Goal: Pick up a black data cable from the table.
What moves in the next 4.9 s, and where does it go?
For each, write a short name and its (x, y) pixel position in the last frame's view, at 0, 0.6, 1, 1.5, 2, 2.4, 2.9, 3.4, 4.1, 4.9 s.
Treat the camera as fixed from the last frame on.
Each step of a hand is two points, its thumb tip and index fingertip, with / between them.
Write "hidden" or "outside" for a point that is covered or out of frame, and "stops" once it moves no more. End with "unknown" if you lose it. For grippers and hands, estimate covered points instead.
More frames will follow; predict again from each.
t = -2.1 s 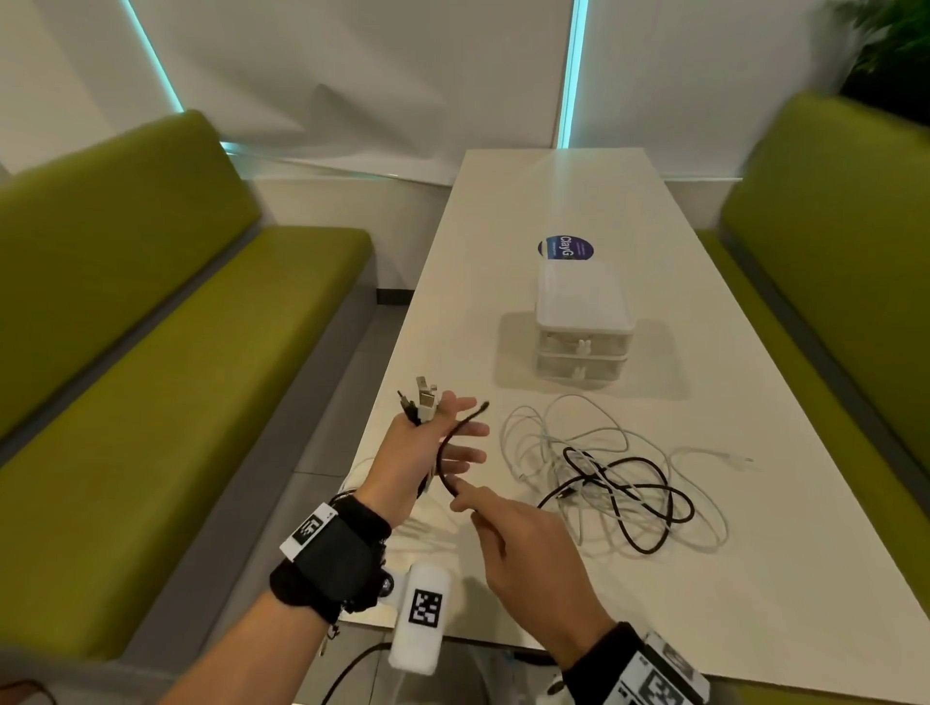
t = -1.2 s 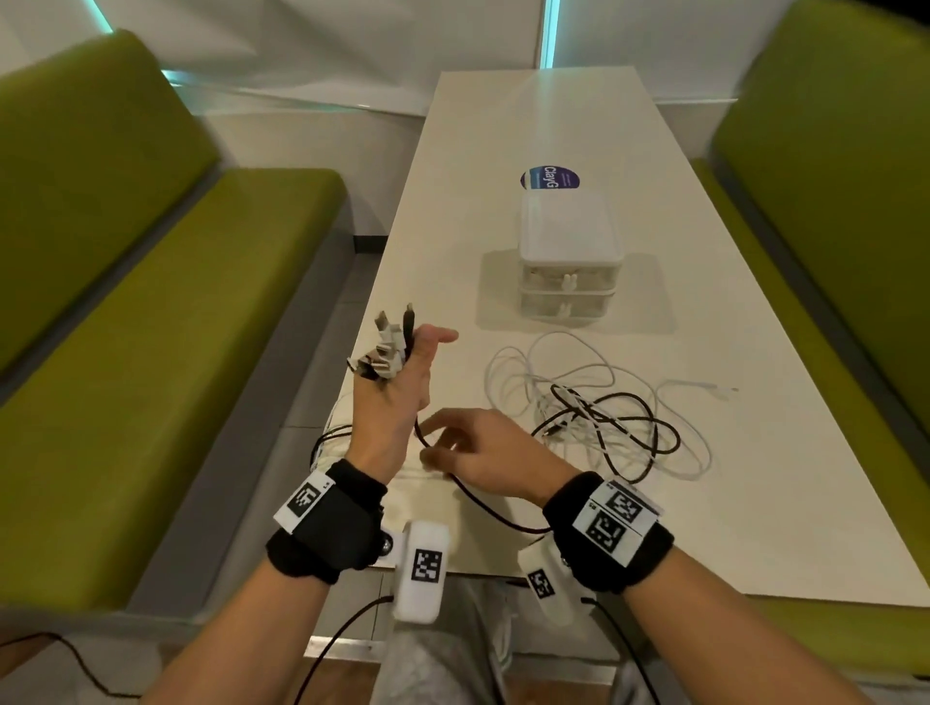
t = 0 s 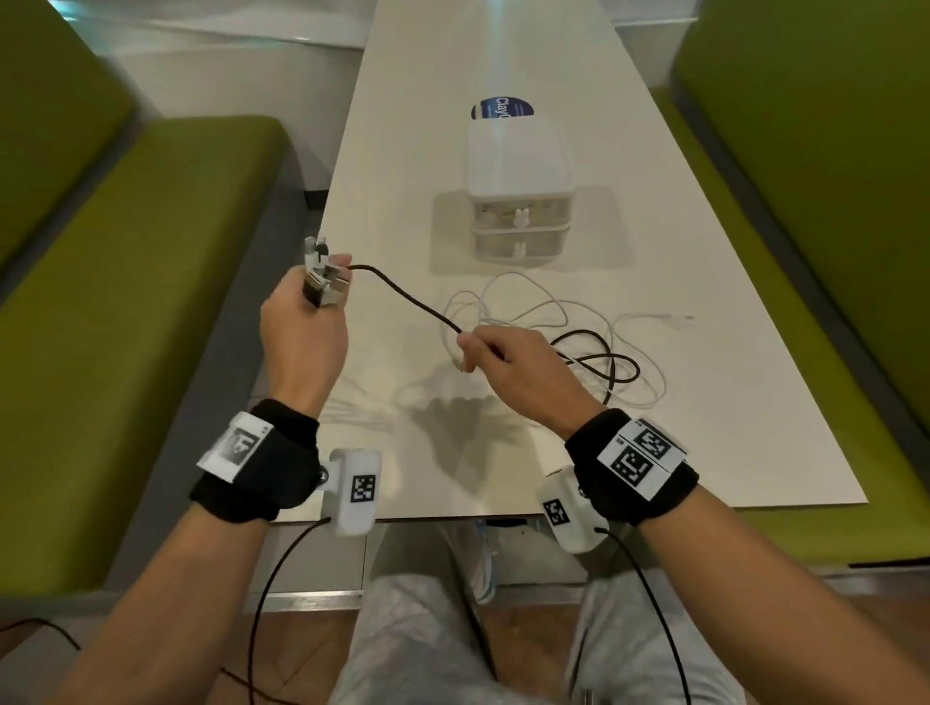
bundle of black and white data cables: (323, 279) (389, 308) (330, 280) (421, 318) (333, 278) (345, 274) (411, 322) (269, 275) (300, 251) (424, 309)
black data cable: (581, 353) (576, 351) (446, 327) (460, 331) (422, 284) (432, 184) (436, 244) (388, 278) (384, 285) (341, 290)
left hand: (336, 274)/(356, 266) (403, 313)/(427, 324) (334, 294)/(355, 264) (401, 338)/(428, 338) (311, 294)/(333, 287) (348, 247)/(329, 198) (425, 312)/(434, 307) (273, 290)/(302, 279) (299, 279)/(341, 278) (404, 327)/(429, 323)
right hand: (461, 334)/(469, 373) (446, 352)/(484, 380) (465, 330)/(489, 361) (457, 338)/(471, 351) (468, 321)/(494, 358) (487, 304)/(510, 346) (436, 342)/(445, 348) (445, 315)/(472, 344) (463, 302)/(484, 331) (446, 305)/(471, 335)

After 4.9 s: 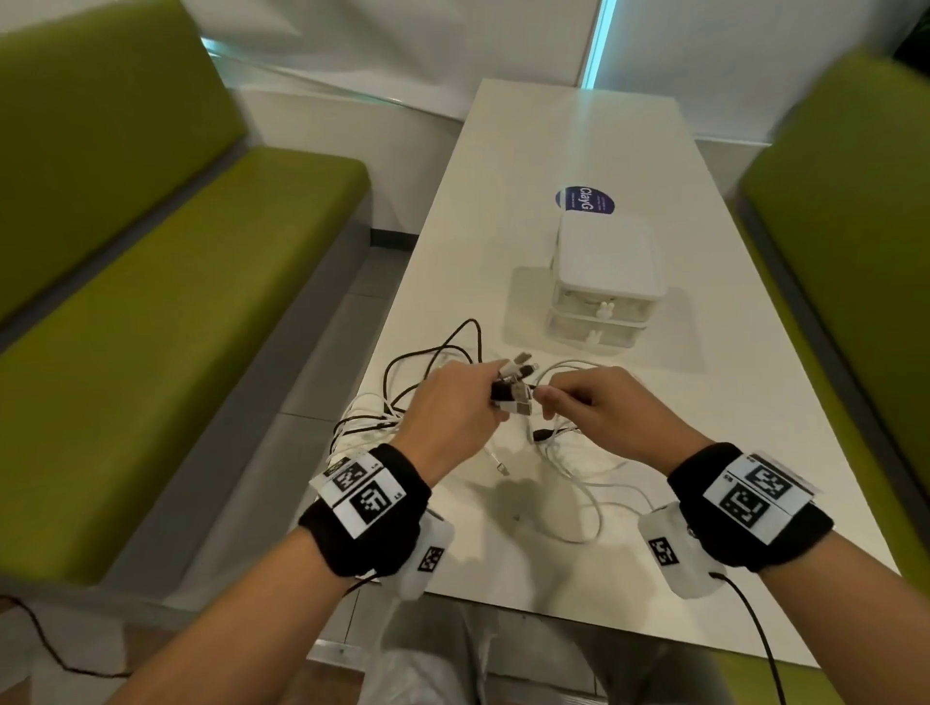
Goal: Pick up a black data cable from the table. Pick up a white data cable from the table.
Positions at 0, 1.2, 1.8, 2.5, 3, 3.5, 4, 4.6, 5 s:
bundle of black and white data cables: (511, 387) (222, 298) (245, 349) (350, 373) (407, 363) (472, 391) (447, 366) (429, 357) (357, 303)
black data cable: (436, 353) (337, 395) (274, 442) hidden hidden hidden hidden hidden hidden
white data cable: (567, 472) (528, 465) (488, 391) (508, 389) (558, 363) (548, 466) (554, 479) (569, 493) (571, 483)
left hand: (489, 400)/(513, 401) (210, 299)/(219, 304) (233, 365)/(249, 364) (370, 357)/(393, 384) (432, 352)/(446, 381) (502, 394)/(488, 430) (508, 380)/(481, 369) (459, 336)/(479, 363) (396, 272)/(415, 321)
right hand: (535, 387)/(554, 421) (466, 451)/(486, 442) (406, 434)/(427, 437) (384, 361)/(383, 376) (462, 372)/(436, 350) (503, 388)/(488, 371) (502, 389)/(499, 406) (473, 395)/(488, 423) (507, 420)/(544, 450)

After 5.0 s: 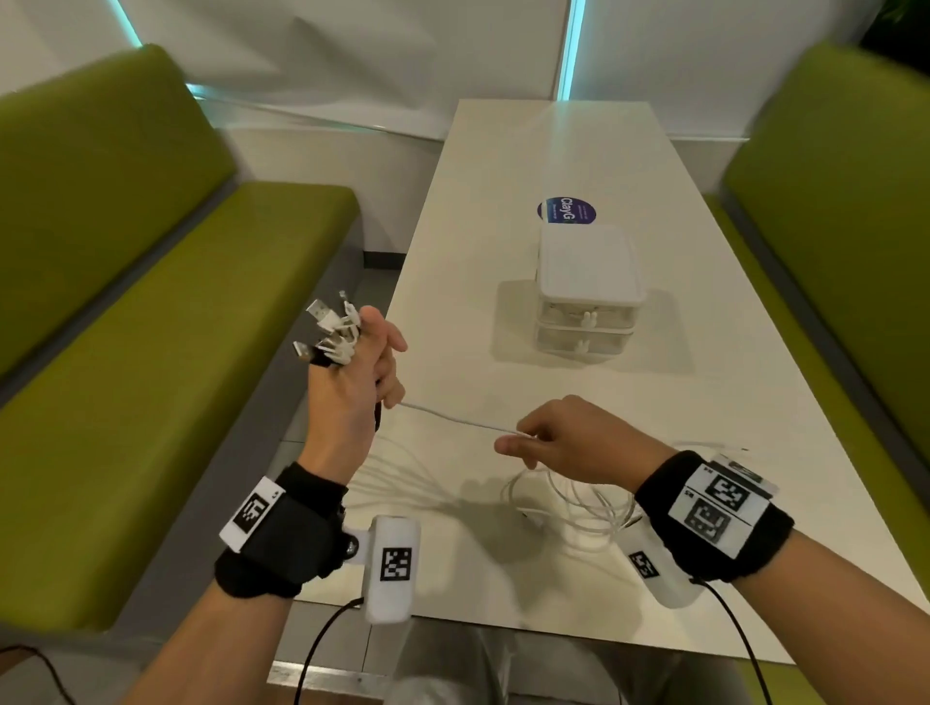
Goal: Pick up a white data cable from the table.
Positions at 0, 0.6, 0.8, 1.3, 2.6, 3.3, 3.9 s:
bundle of black and white data cables: (334, 337) (542, 390) (567, 417) (564, 426) (536, 345) (356, 269) (412, 381)
white data cable: (559, 499) (570, 496) (577, 508) (566, 503) (536, 444) (445, 275) (349, 263)
left hand: (370, 304)/(393, 350) (547, 388)/(545, 399) (551, 414)/(549, 423) (538, 421)/(554, 402) (514, 350)/(536, 355) (367, 269)/(384, 262) (415, 394)/(419, 407)
right hand: (495, 438)/(535, 466) (548, 395)/(560, 408) (562, 414)/(566, 429) (554, 419)/(564, 429) (594, 377)/(606, 421) (557, 317)/(556, 358) (411, 324)/(404, 362)

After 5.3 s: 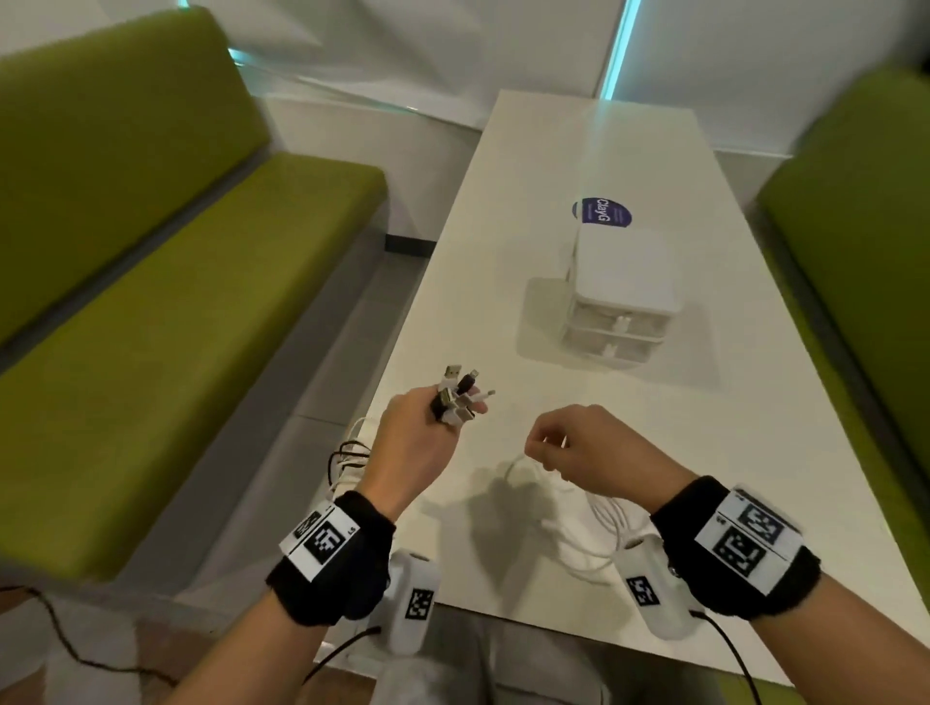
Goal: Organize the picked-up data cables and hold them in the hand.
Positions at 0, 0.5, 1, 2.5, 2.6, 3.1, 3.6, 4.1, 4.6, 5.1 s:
bundle of black and white data cables: (456, 398) (491, 441) (489, 413) (97, 247) (58, 237) outside outside outside outside outside
white data cable: (589, 523) (591, 467) (592, 469) (264, 268) (274, 296) (92, 322) (85, 342) (50, 369) (122, 342) (109, 327)
left hand: (456, 401)/(484, 409) (513, 433)/(528, 460) (513, 406)/(527, 435) (122, 211)/(148, 258) (83, 200)/(111, 261) outside outside outside outside outside
right hand: (528, 443)/(528, 459) (552, 513)/(573, 520) (517, 479)/(517, 492) (137, 312)/(111, 281) (91, 298)/(62, 275) (64, 350)/(89, 343) (162, 338)/(161, 354) (48, 386)/(49, 381) (192, 382)/(168, 386) (175, 351)/(140, 334)

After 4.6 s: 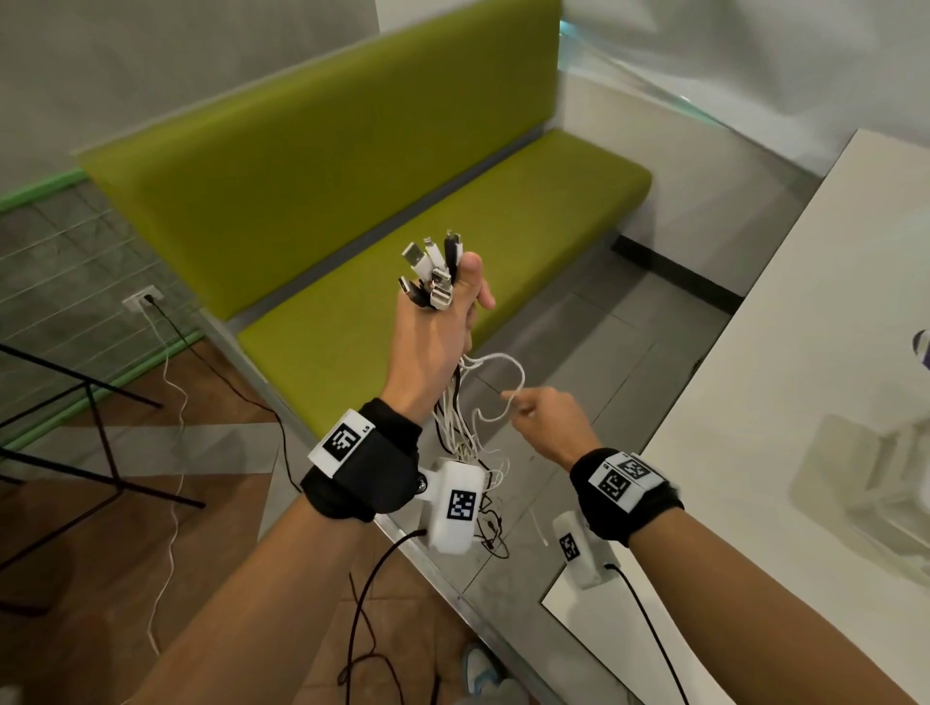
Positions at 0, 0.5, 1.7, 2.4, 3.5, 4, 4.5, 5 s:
bundle of black and white data cables: (434, 276) (469, 267) (537, 316) (542, 349) (553, 352) (549, 350) (550, 345) (555, 351)
left hand: (468, 251)/(482, 307) (507, 245)/(517, 300) (588, 309)/(589, 332) (575, 303)/(587, 297) (557, 349)/(551, 351) (568, 365)/(562, 310) (578, 356)/(575, 278) (577, 350)/(589, 340)
right hand: (513, 416)/(498, 414) (517, 394)/(495, 367) (508, 360)/(498, 352) (516, 365)/(540, 389) (529, 360)/(546, 390) (542, 373)/(543, 400) (541, 375)/(550, 399) (542, 374)/(542, 391)

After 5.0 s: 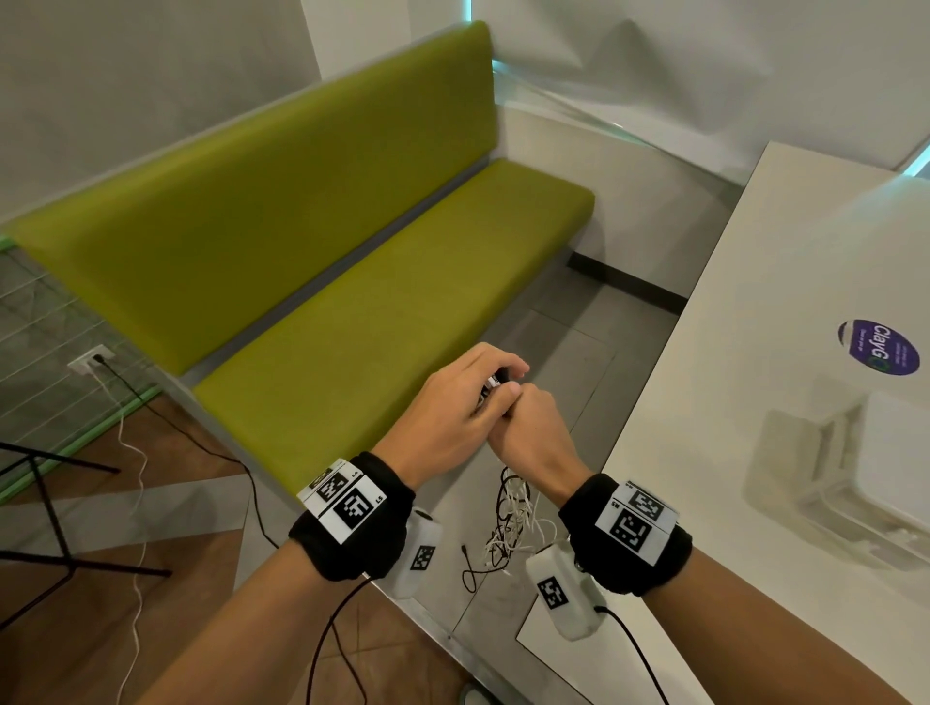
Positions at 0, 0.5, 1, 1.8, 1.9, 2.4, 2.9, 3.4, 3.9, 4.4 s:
bundle of black and white data cables: (494, 385) (491, 386) (493, 514) (585, 365) (592, 368) (607, 316) (588, 333) (576, 340) (610, 317) (581, 334)
left hand: (513, 383)/(524, 371) (498, 303)/(546, 316) (575, 368)/(572, 387) (586, 453)/(576, 458) (584, 450)/(563, 470) (509, 500)/(508, 469) (432, 464)/(447, 434) (411, 436)/(408, 438) (394, 466)/(429, 435) (382, 457)/(389, 474)
right hand: (484, 408)/(486, 425) (468, 402)/(485, 413) (472, 397)/(467, 409) (525, 367)/(560, 398) (534, 368)/(571, 400) (551, 320)/(595, 337) (549, 338)/(603, 370) (571, 348)/(573, 372) (609, 323)/(624, 354) (582, 340)/(612, 360)

